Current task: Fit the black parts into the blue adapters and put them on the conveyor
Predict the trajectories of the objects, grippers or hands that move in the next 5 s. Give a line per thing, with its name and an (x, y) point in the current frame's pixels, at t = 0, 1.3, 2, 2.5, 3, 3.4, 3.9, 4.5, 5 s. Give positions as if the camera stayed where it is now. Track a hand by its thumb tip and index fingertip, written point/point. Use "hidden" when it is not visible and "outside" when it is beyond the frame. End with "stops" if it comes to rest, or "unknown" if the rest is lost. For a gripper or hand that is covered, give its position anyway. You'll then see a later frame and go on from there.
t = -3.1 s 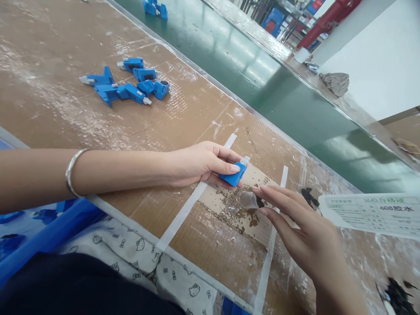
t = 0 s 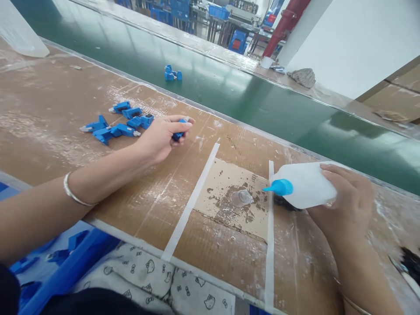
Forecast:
blue plastic adapter: (180, 130) (150, 126) stops
bunch of blue adapters: (173, 74) (173, 74) (219, 69) (233, 83) (233, 104) (225, 93) (231, 115) (205, 165) hidden
white glue bottle with blue nozzle: (306, 185) (325, 180) (356, 188) (380, 195) stops
small black plastic part: hidden hidden hidden hidden hidden hidden hidden (272, 191) (251, 197)
left hand: (190, 128)/(194, 126) (198, 108)/(185, 86) (212, 79)/(202, 82) (222, 93)/(215, 92) (223, 111)/(221, 104) (222, 113)/(218, 106) (223, 138)/(219, 131) (217, 175)/(211, 158) (214, 177)/(212, 172)
right hand: (299, 186)/(314, 176) (304, 183)/(321, 165) unknown

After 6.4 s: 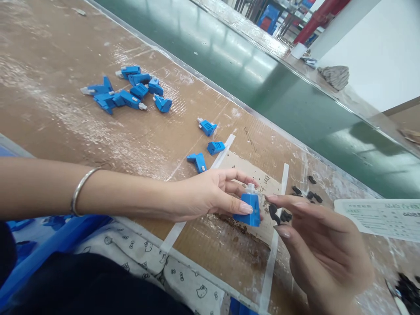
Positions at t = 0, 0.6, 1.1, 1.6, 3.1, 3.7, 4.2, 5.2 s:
blue plastic adapter: (249, 209) (247, 211) (237, 184) (231, 177) (164, 93) stops
blue plastic adapter: (207, 127) (207, 127) (207, 127) (207, 127) (204, 128) (201, 128) (201, 127) (241, 185)
small black plastic part: (276, 214) (261, 214) (242, 184) hidden hidden hidden hidden hidden
small black plastic part: hidden hidden hidden hidden hidden hidden (295, 193) (265, 201)
left hand: (252, 211)/(258, 187) (254, 213)/(258, 192) (240, 176)/(252, 173) (256, 170)/(247, 178) (201, 128)/(207, 131) (204, 131)/(203, 128) (201, 129)/(205, 125) (254, 186)/(250, 170)
right hand: (274, 226)/(299, 208) (264, 226)/(262, 218) (370, 196)/(372, 187) (296, 189)/(292, 187) (290, 196)/(278, 189) (289, 199)/(279, 193) (297, 199)/(291, 191) (270, 210)/(267, 187)

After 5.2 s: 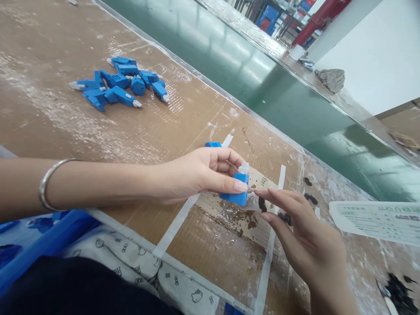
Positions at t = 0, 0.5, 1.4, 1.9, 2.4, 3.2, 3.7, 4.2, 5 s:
blue plastic adapter: (238, 188) (241, 216) (239, 208) (240, 211) (236, 205) (233, 199) (232, 199) (232, 194) (151, 97)
small black plastic part: (262, 205) (264, 219) (254, 208) (255, 210) (247, 213) hidden hidden hidden hidden
left hand: (252, 190)/(248, 173) (251, 215)/(250, 191) (250, 201)/(248, 188) (254, 203)/(250, 191) (251, 198)/(254, 192) (256, 196)/(260, 195) (255, 199)/(260, 197) (256, 188)/(263, 186) (219, 143)/(216, 140)
right hand: (267, 213)/(265, 190) (265, 228)/(281, 224) (256, 227)/(255, 208) (257, 223)/(258, 207) (251, 223)/(240, 214) (318, 198)/(322, 178) (366, 193)/(357, 184) (347, 185)/(342, 178) (289, 181)/(280, 180)

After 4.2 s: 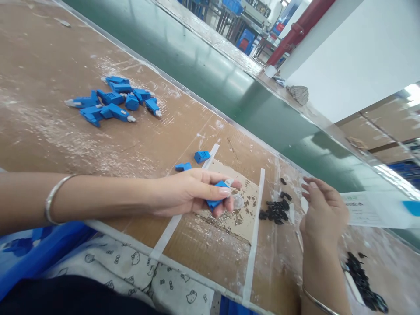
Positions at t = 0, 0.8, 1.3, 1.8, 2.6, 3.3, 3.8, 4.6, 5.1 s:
blue plastic adapter: (218, 194) (146, 114) stops
blue plastic adapter: (202, 157) (199, 152) (207, 155) (228, 183) (216, 185) (220, 201) (219, 204) (213, 198) (212, 156)
small black plastic part: hidden hidden hidden (278, 184) (242, 201) (248, 206) (238, 208) (224, 175) (217, 156)
left hand: (236, 189)/(243, 188) (207, 153)/(205, 150) (205, 160)/(210, 158) (231, 190)/(236, 185) (229, 193)/(229, 189) (232, 215)/(240, 197) (234, 219)/(235, 201) (227, 208)/(226, 197) (214, 161)/(220, 159)
right hand: (309, 183)/(307, 178) (269, 183)/(262, 183) (266, 185)/(261, 188) (279, 184)/(273, 181) (247, 207)/(240, 194) (252, 214)/(254, 194) (242, 217)/(241, 199) (227, 229)/(225, 197) (287, 192)/(285, 188)

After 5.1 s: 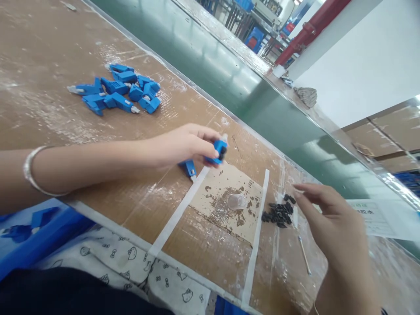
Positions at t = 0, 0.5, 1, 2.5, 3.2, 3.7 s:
blue plastic adapter: (219, 151) (197, 126) hidden (170, 121) stops
blue plastic adapter: (190, 169) (190, 169) (190, 169) (222, 184) (233, 206) (231, 206)
small black plastic part: hidden (267, 217) (285, 208) (245, 205) (254, 208) (242, 207)
left hand: (220, 157)/(227, 155) (204, 133)/(198, 136) unknown
right hand: (294, 195)/(292, 190) (267, 218)/(263, 218) (285, 211)/(284, 205) (250, 208)/(241, 200) (257, 219)/(264, 194) (248, 219)/(240, 206)

